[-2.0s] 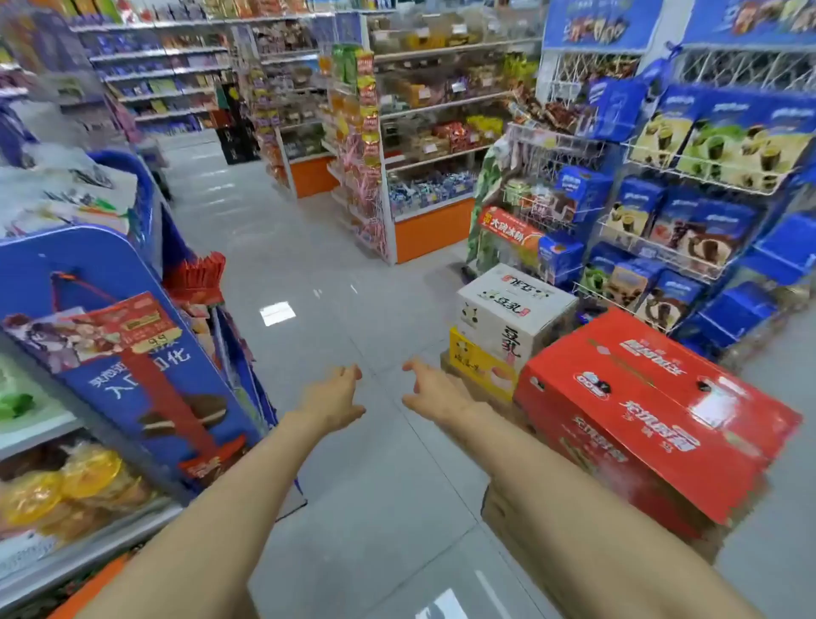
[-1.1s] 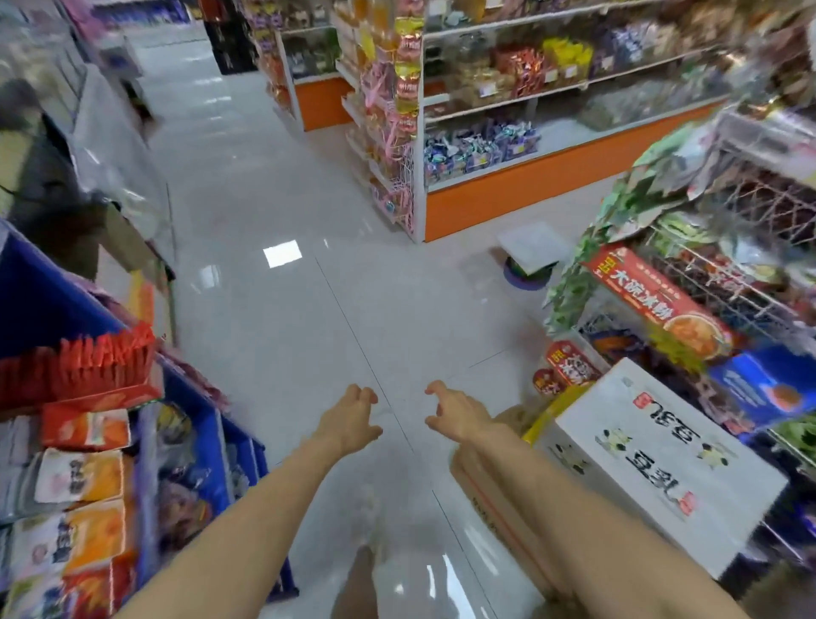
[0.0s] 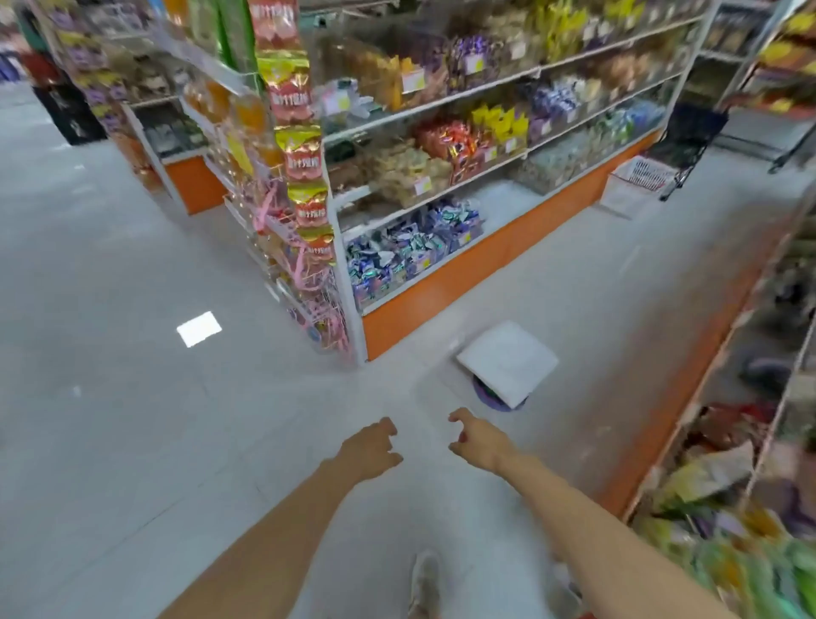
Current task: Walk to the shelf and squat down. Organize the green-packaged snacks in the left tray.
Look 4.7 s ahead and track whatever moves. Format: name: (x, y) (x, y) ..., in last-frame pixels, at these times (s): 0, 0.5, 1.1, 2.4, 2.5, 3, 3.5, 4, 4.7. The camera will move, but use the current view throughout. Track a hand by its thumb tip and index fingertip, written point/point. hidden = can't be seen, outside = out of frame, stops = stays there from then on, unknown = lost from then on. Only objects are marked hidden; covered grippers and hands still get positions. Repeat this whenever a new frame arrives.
left hand: (402, 453)/(393, 430) (452, 314)/(442, 306) (445, 228)/(437, 227) (452, 234)/(443, 234) (436, 238)/(425, 236) (407, 242)/(403, 242) (407, 244)/(404, 243) (408, 247)/(406, 249) (407, 256)/(404, 249)
right hand: (451, 442)/(452, 417) (491, 299)/(491, 290) (479, 207)/(476, 204) (457, 214)/(448, 215) (451, 222)/(440, 218) (436, 223)/(431, 223) (434, 229)/(429, 228) (435, 230)/(430, 233) (430, 234)/(422, 231)

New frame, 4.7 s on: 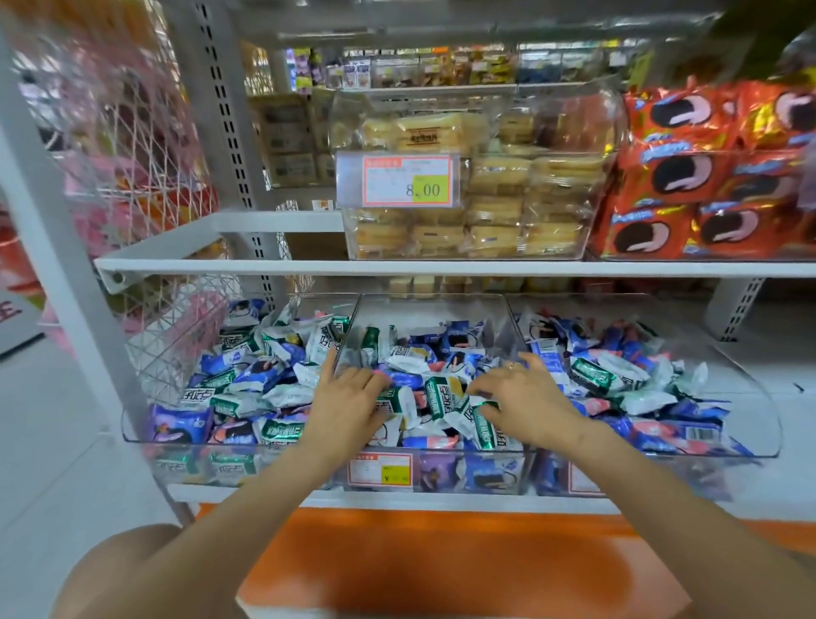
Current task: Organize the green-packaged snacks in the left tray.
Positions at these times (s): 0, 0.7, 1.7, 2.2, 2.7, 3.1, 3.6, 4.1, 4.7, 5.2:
green and white snack packet: (393, 401) (349, 333) (320, 335) stops
green and white snack packet: (485, 425) (430, 355) (470, 410) (477, 411) (453, 387) (409, 328) (320, 314) stops
green and white snack packet: (409, 360) (409, 360) (409, 360) (411, 364) (398, 340) (303, 344) (286, 329) stops
green and white snack packet: (442, 394) (442, 394) (442, 394) (442, 394) (442, 394) (442, 394) (442, 394) (442, 394) (450, 394) (462, 355)
green and white snack packet: (376, 343) (376, 343) (376, 343) (376, 343) (376, 343) (376, 343) (376, 343) (376, 343) (376, 343) (393, 339)
left hand: (378, 426)/(379, 400) (356, 337)/(341, 318) (317, 330)/(315, 323) (411, 379)/(410, 341) (385, 350)/(393, 327) (285, 355)/(289, 334) (285, 343)/(273, 317) (344, 351)/(347, 329) (376, 433)/(386, 402) (394, 352)/(403, 325)
right hand: (476, 399)/(462, 380) (438, 357)/(450, 339) (407, 331)/(401, 316) (485, 415)/(456, 385) (464, 398)/(467, 368) (405, 336)/(419, 316) (339, 321)/(329, 312) (432, 345)/(424, 331) (451, 396)/(447, 365) (466, 356)/(470, 337)

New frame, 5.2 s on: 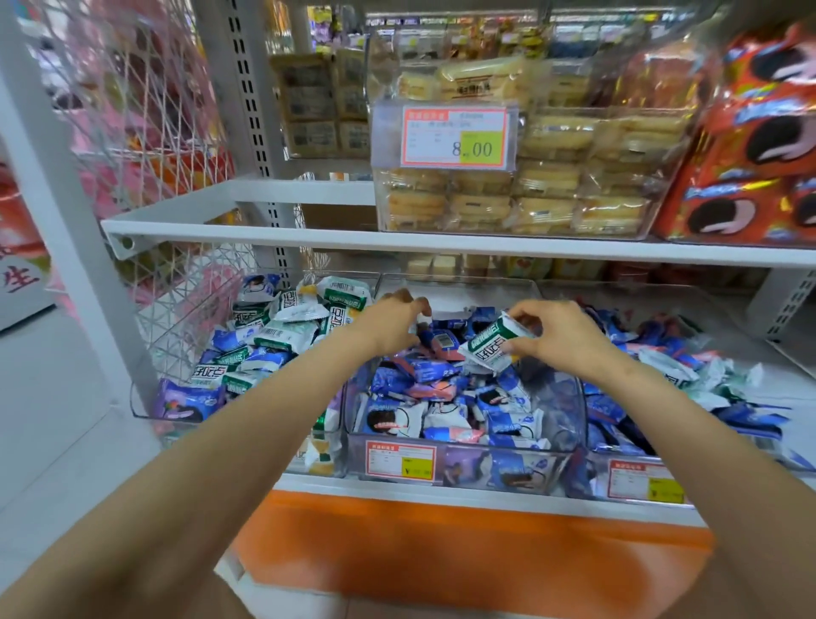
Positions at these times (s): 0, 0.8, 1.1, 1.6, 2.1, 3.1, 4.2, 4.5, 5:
green and white snack packet: (495, 342) (470, 332) (373, 312) (312, 363) (315, 375) stops
green and white snack packet: (416, 322) (368, 317) (253, 316) (258, 370) (262, 368) hidden (261, 371) stops
green and white snack packet: hidden hidden hidden hidden hidden hidden (493, 358) (505, 355) (474, 345)
green and white snack packet: (634, 368) (634, 368) (634, 368) (634, 368) (634, 368) hidden (630, 369) (629, 366) (579, 323)
left hand: (418, 336)/(428, 307) (375, 329)/(366, 305) (265, 327)/(243, 309) (252, 388)/(247, 367) (264, 375)/(253, 352) (391, 325)/(408, 319) (457, 336)/(465, 337) (457, 340)/(485, 355) (472, 355)/(458, 338)
right hand: (498, 344)/(503, 323) (474, 332)/(485, 322) (379, 315)/(385, 299) (308, 365)/(317, 342) (345, 350)/(348, 323) (539, 329)/(531, 314) (635, 371)/(642, 349) (621, 376)/(629, 344) (579, 327)/(586, 306)

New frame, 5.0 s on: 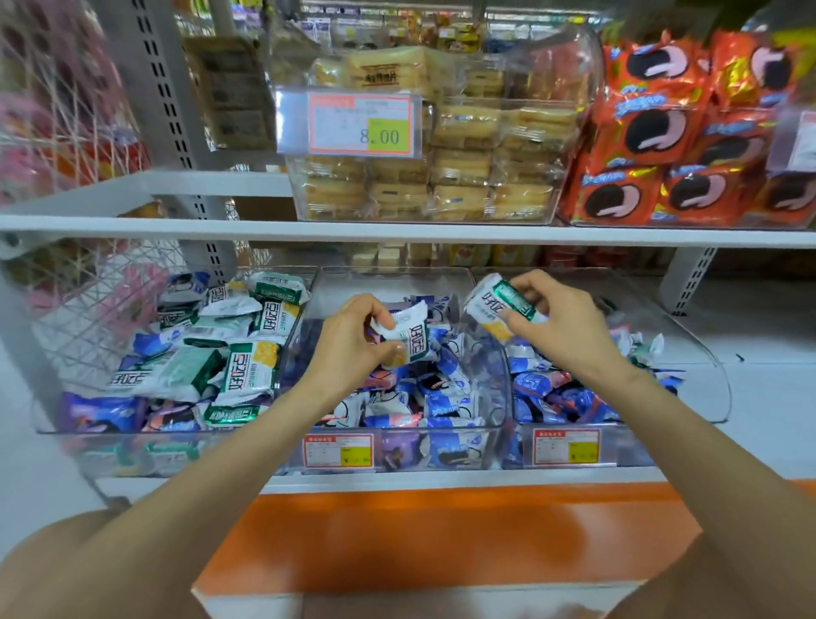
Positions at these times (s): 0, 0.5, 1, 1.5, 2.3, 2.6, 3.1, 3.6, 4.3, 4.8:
green and white snack packet: (404, 333) (239, 298) (164, 340) (166, 337) (166, 337) (166, 337) (166, 337) (166, 337) hidden hidden
green and white snack packet: (500, 306) (330, 307) (246, 345) stops
green and white snack packet: hidden (576, 345) (576, 345) (576, 345) (586, 345) (590, 345) (605, 345) (524, 313) (259, 302) (176, 330)
green and white snack packet: hidden hidden (602, 371) (602, 371) (602, 371) (602, 371) (593, 357) (584, 344) (396, 323) (248, 310)
left hand: (403, 343)/(388, 327) (243, 307)/(222, 279) (171, 350)/(147, 343) (190, 341)/(164, 315) (513, 342)/(514, 321) (590, 388)/(575, 359) (571, 324)/(574, 317) (488, 309)/(486, 308) (233, 305)/(223, 303) (157, 345)/(160, 336)
right hand: (501, 310)/(506, 290) (334, 316)/(328, 292) (246, 345)/(252, 334) (283, 334)/(274, 319) (572, 339)/(564, 329) (639, 347)/(630, 338) (629, 327)/(623, 326) (604, 342)/(605, 341) (427, 319)/(434, 328) (269, 314)/(268, 307)

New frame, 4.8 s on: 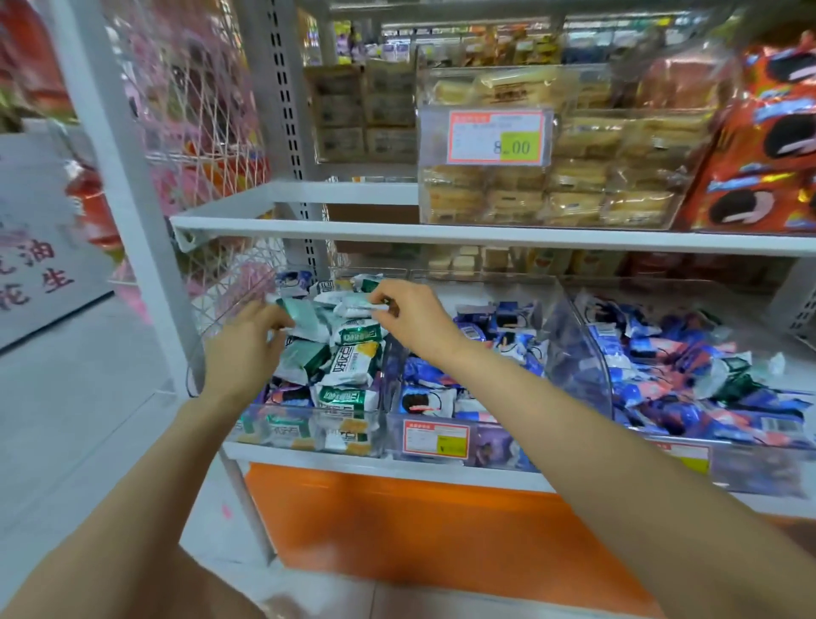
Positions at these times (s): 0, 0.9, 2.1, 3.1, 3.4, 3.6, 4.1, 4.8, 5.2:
green and white snack packet: (727, 378) (727, 378) (752, 371) (677, 347) (646, 360) (626, 363) (556, 358) (263, 290) (253, 297)
green and white snack packet: hidden hidden hidden (726, 340) (715, 343) (725, 341) (689, 343) (378, 290) (342, 288)
left hand: (284, 330)/(286, 322) (531, 357)/(535, 344) (712, 361)/(719, 356) (616, 328)/(633, 326) (583, 345)/(603, 341) (568, 350)/(583, 345) (506, 345)/(517, 342) (232, 295)/(235, 292) (247, 322)/(251, 324)
right hand: (377, 308)/(375, 303) (606, 338)/(589, 327) outside (751, 334)/(718, 320) (726, 319)/(723, 315) (745, 323)/(740, 322) (717, 324)/(728, 322) (409, 296)/(409, 296) (361, 298)/(354, 280)

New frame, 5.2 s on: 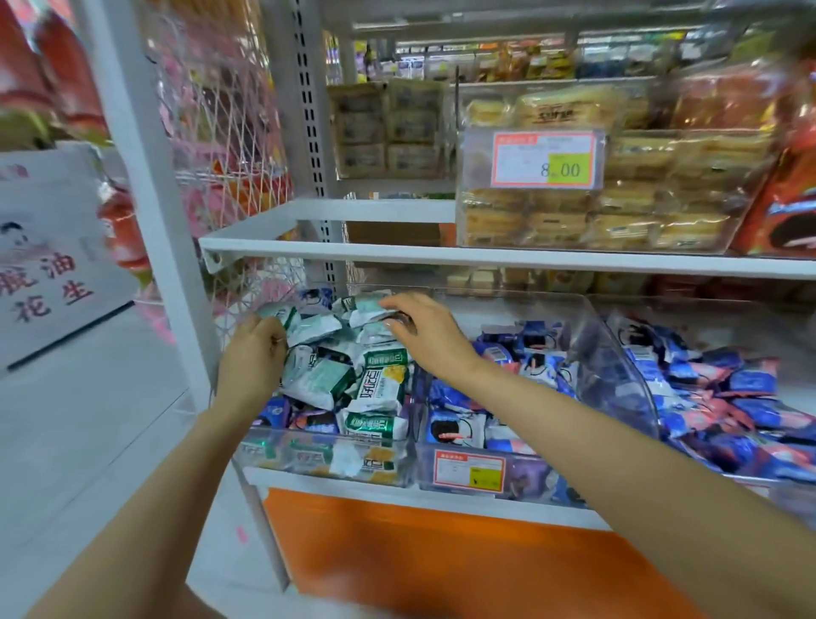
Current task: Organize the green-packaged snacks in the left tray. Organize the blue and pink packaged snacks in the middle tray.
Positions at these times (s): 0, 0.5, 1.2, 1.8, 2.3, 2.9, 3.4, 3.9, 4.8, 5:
green and white snack packet: (278, 318) (287, 336) (305, 321) hidden hidden hidden hidden hidden hidden hidden
blue and pink cookie packet: hidden hidden hidden (641, 328) (641, 317) (682, 334) (666, 334) (651, 335) (651, 335) hidden
blue and white cookie packet: hidden hidden hidden (680, 367) (708, 373) (736, 363) stops
blue and pink cookie packet: hidden hidden hidden (752, 455) (752, 455) (752, 455) (752, 455) (752, 455) (773, 449) (726, 398)
left hand: (271, 342)/(275, 345) (294, 342)/(296, 323) (612, 366)/(596, 346) (622, 338)/(622, 310) (631, 296)/(626, 293) (694, 348)/(683, 336) (666, 394)/(672, 358) (746, 461)/(746, 411) (772, 461)/(735, 429) (721, 407)/(690, 379)
right hand: (389, 320)/(382, 301) (406, 327)/(398, 309) (642, 350)/(639, 332) (669, 385)/(665, 360) (727, 371)/(720, 332) outside/(803, 327) (784, 480)/(736, 430) (783, 390)/(772, 371) (815, 393)/(812, 381) outside

